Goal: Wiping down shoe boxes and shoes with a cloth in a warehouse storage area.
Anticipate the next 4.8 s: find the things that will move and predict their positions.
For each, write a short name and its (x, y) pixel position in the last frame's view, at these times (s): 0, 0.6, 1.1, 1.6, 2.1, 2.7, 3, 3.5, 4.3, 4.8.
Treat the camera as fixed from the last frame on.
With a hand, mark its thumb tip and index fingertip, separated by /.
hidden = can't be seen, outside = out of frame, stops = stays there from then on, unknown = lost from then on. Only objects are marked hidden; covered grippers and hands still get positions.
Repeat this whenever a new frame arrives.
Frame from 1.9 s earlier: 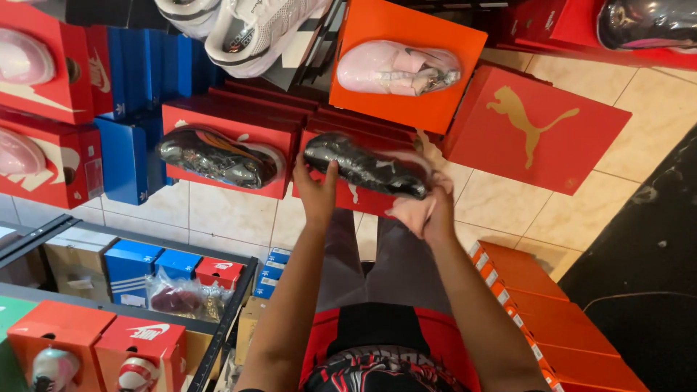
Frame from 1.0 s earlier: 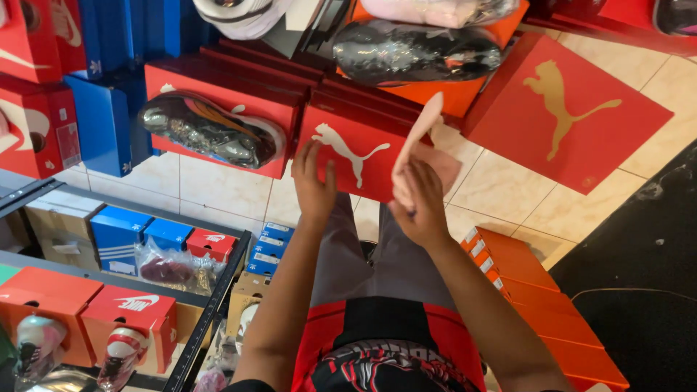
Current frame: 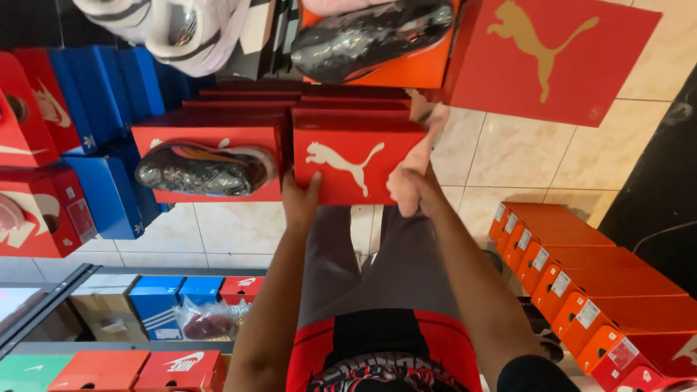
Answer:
pink cloth: (417, 163) (649, 109) (661, 83) (695, 18) (659, 15) outside outside outside (606, 79) (627, 50)
red Puma shoe box with white logo: (357, 163) (549, 104) (568, 76) (597, 56) (565, 65) (593, 53) (589, 58) (596, 61) (605, 55) (599, 57)
left hand: (323, 168)/(299, 165) (508, 111)/(464, 100) (587, 25)/(510, 22) (519, 44)/(492, 15) (513, 43)/(506, 8) (506, 48)/(500, 14) (509, 48)/(505, 16) (513, 46)/(509, 16) (496, 49)/(501, 24) (443, 94)/(439, 71)
right hand: (405, 170)/(412, 157) (623, 126)/(627, 116) (661, 86)/(645, 88) (644, 61)/(686, 2) (620, 25)/outside (633, 13)/outside (585, 19)/outside (554, 29)/outside (547, 95)/(558, 55) (556, 71)/(595, 18)

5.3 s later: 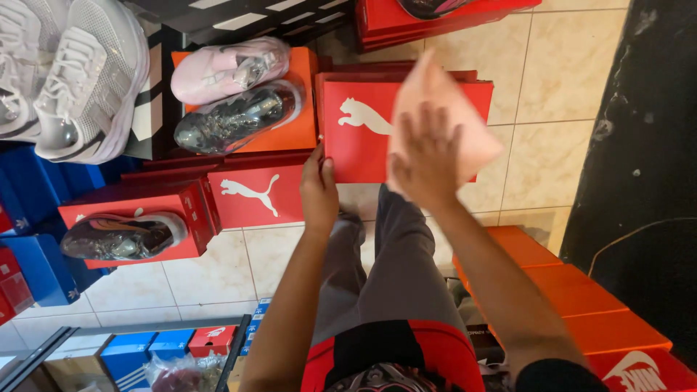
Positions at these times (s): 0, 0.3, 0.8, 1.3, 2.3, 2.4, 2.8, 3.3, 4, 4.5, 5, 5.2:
pink cloth: (438, 125) (404, 117) (468, 123) (469, 122) (461, 186) (444, 184) (396, 185) (431, 129) (393, 88) (475, 107) (474, 143) (485, 160)
left hand: (328, 159)/(320, 144) (326, 160)/(314, 144) (343, 151)/(321, 152) (342, 146)/(321, 150) (345, 153)/(320, 151) (346, 152)/(321, 154) (345, 147)/(321, 145) (345, 148)/(319, 142) (416, 124)/(406, 88) (478, 160)/(488, 134) (403, 153)/(390, 121) (412, 174)/(399, 129)
right hand: (390, 150)/(397, 110) (362, 157)/(362, 117) (456, 120)/(470, 104) (463, 114)/(468, 101) (473, 175)/(464, 174) (450, 173)/(444, 163) (406, 165)/(396, 155) (397, 151)/(429, 120) (478, 86)/(486, 55) (518, 112)/(529, 76) (482, 137)/(479, 122) (490, 148)/(482, 144)

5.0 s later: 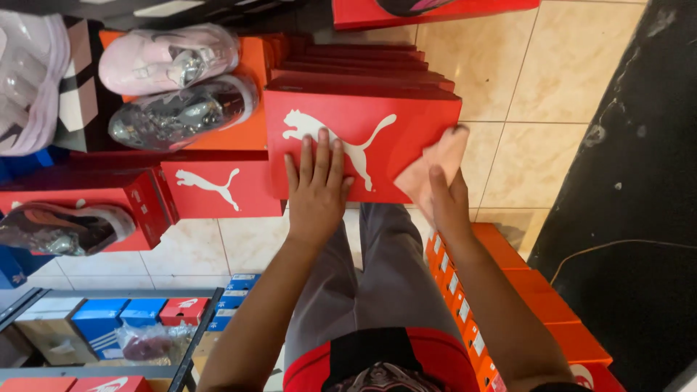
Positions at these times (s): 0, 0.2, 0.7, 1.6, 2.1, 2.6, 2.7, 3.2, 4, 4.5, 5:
pink cloth: (432, 169) (443, 188) (552, 158) (374, 33) (398, 32) (402, 36) (465, 41) (457, 44) (361, 51) (317, 159) (431, 197)
red Puma shoe box with white logo: (362, 145) (362, 150) (373, 167) (366, 110) (371, 103) (372, 104) (369, 102) (373, 101) (378, 107) (381, 122) (358, 154)
left hand: (352, 177)/(339, 142) (361, 199)/(347, 153) (339, 175)/(344, 158) (219, 0)/outside (223, 12)/outside (222, 11)/outside (219, 10)/outside (218, 14)/outside (222, 29)/outside (214, 102)/(243, 61) (289, 174)/(266, 141)
right hand: (439, 165)/(442, 145) (446, 178)/(443, 167) (567, 180)/(561, 142) (322, 61)/(338, 5) (344, 45)/outside (345, 51)/(373, 2) (389, 45)/outside (367, 48)/outside (327, 84)/(332, 29) (345, 191)/(339, 158) (501, 210)/(495, 169)

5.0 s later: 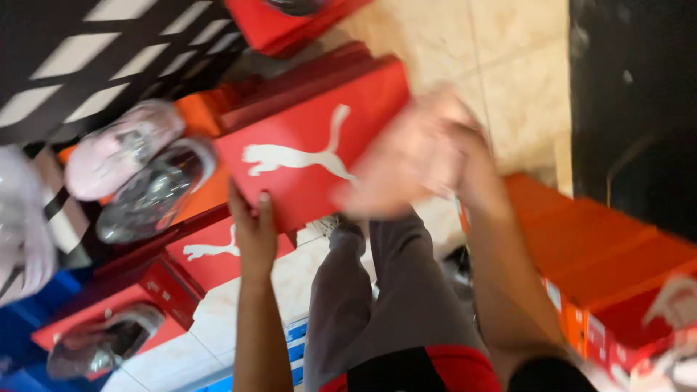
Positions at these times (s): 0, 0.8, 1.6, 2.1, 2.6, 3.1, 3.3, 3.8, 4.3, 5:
pink cloth: (408, 158) (610, 156) (510, 164) (508, 171) (531, 164) (494, 201) (404, 228) (287, 229) (307, 213) (403, 231)
red Puma shoe box with white logo: (316, 147) (542, 153) (489, 168) (491, 171) (486, 167) stops
red Puma shoe box with white logo: (218, 250) (218, 250) (218, 250) (218, 250) (218, 250) (218, 250) (218, 250) (231, 233) (245, 227) (314, 257)
left hand: (260, 196)/(228, 175) (467, 194)/(445, 176) (457, 179)/(448, 172) (462, 187)/(451, 176) (446, 192)/(438, 186) (358, 242)/(352, 233) (296, 265)/(290, 255) (251, 247)/(208, 256) (213, 235)/(202, 238) (246, 279)/(233, 281)
right hand: (481, 136)/(461, 100) (634, 148)/(631, 131) (523, 156)/(525, 151) (521, 162)/(526, 157) (533, 165)/(533, 163) (515, 179)/(507, 185) (416, 206)/(416, 210) (280, 216)/(280, 213) (293, 199)/(292, 197) (384, 211)/(382, 196)

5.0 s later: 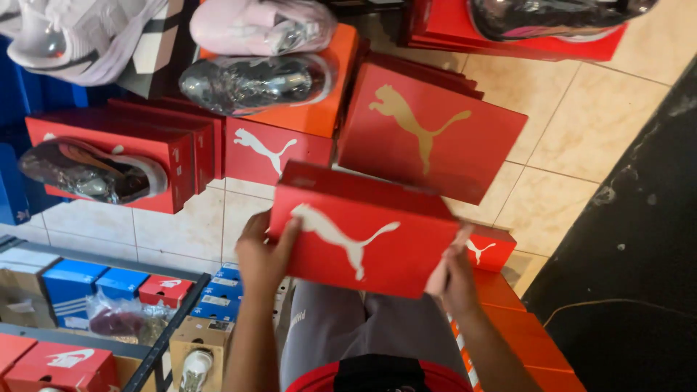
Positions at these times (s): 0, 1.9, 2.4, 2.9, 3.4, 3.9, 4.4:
pink cloth: (446, 265) (484, 139) (504, 131) (486, 123) (495, 120) (501, 141) (471, 144)
red Puma shoe box with white logo: (365, 237) (438, 145) (434, 134) stops
left hand: (298, 217)/(277, 209) (393, 112)/(363, 109) (367, 97)/(366, 90) (324, 112)/(313, 83) (309, 129)/(301, 86) (322, 120)/(310, 81) (324, 122)/(316, 79)
right hand: (446, 240)/(444, 226) (447, 225)/(464, 166) (435, 169)/(455, 152) (417, 160)/(428, 114) (427, 159)/(442, 112) (431, 175)/(447, 130) (412, 185)/(426, 141)

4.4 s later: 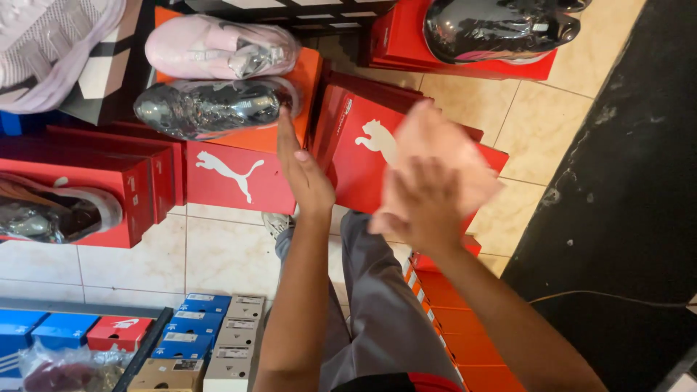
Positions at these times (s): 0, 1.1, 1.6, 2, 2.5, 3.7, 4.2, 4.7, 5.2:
pink cloth: (436, 166) (385, 139) (405, 140) (473, 162) (439, 147) (401, 140) (401, 145) (452, 196) (452, 197)
red Puma shoe box with white logo: (408, 158) (413, 167) (406, 160) (408, 161) (413, 166) (413, 169) (417, 172) (409, 168) (409, 167)
left hand: (295, 153)/(284, 110) (362, 144)/(330, 131) (364, 138)/(333, 129) (366, 139)/(334, 129) (360, 142)/(334, 132) (360, 136)/(334, 126) (336, 125)/(336, 114) (374, 134)/(343, 112) (370, 132)/(343, 114)
right hand: (384, 207)/(394, 164) (352, 128)/(346, 89) (378, 136)/(367, 93) (444, 160)/(430, 121) (413, 155)/(394, 102) (375, 144)/(363, 95) (353, 170)/(361, 126) (466, 176)/(482, 171) (473, 175)/(474, 168)

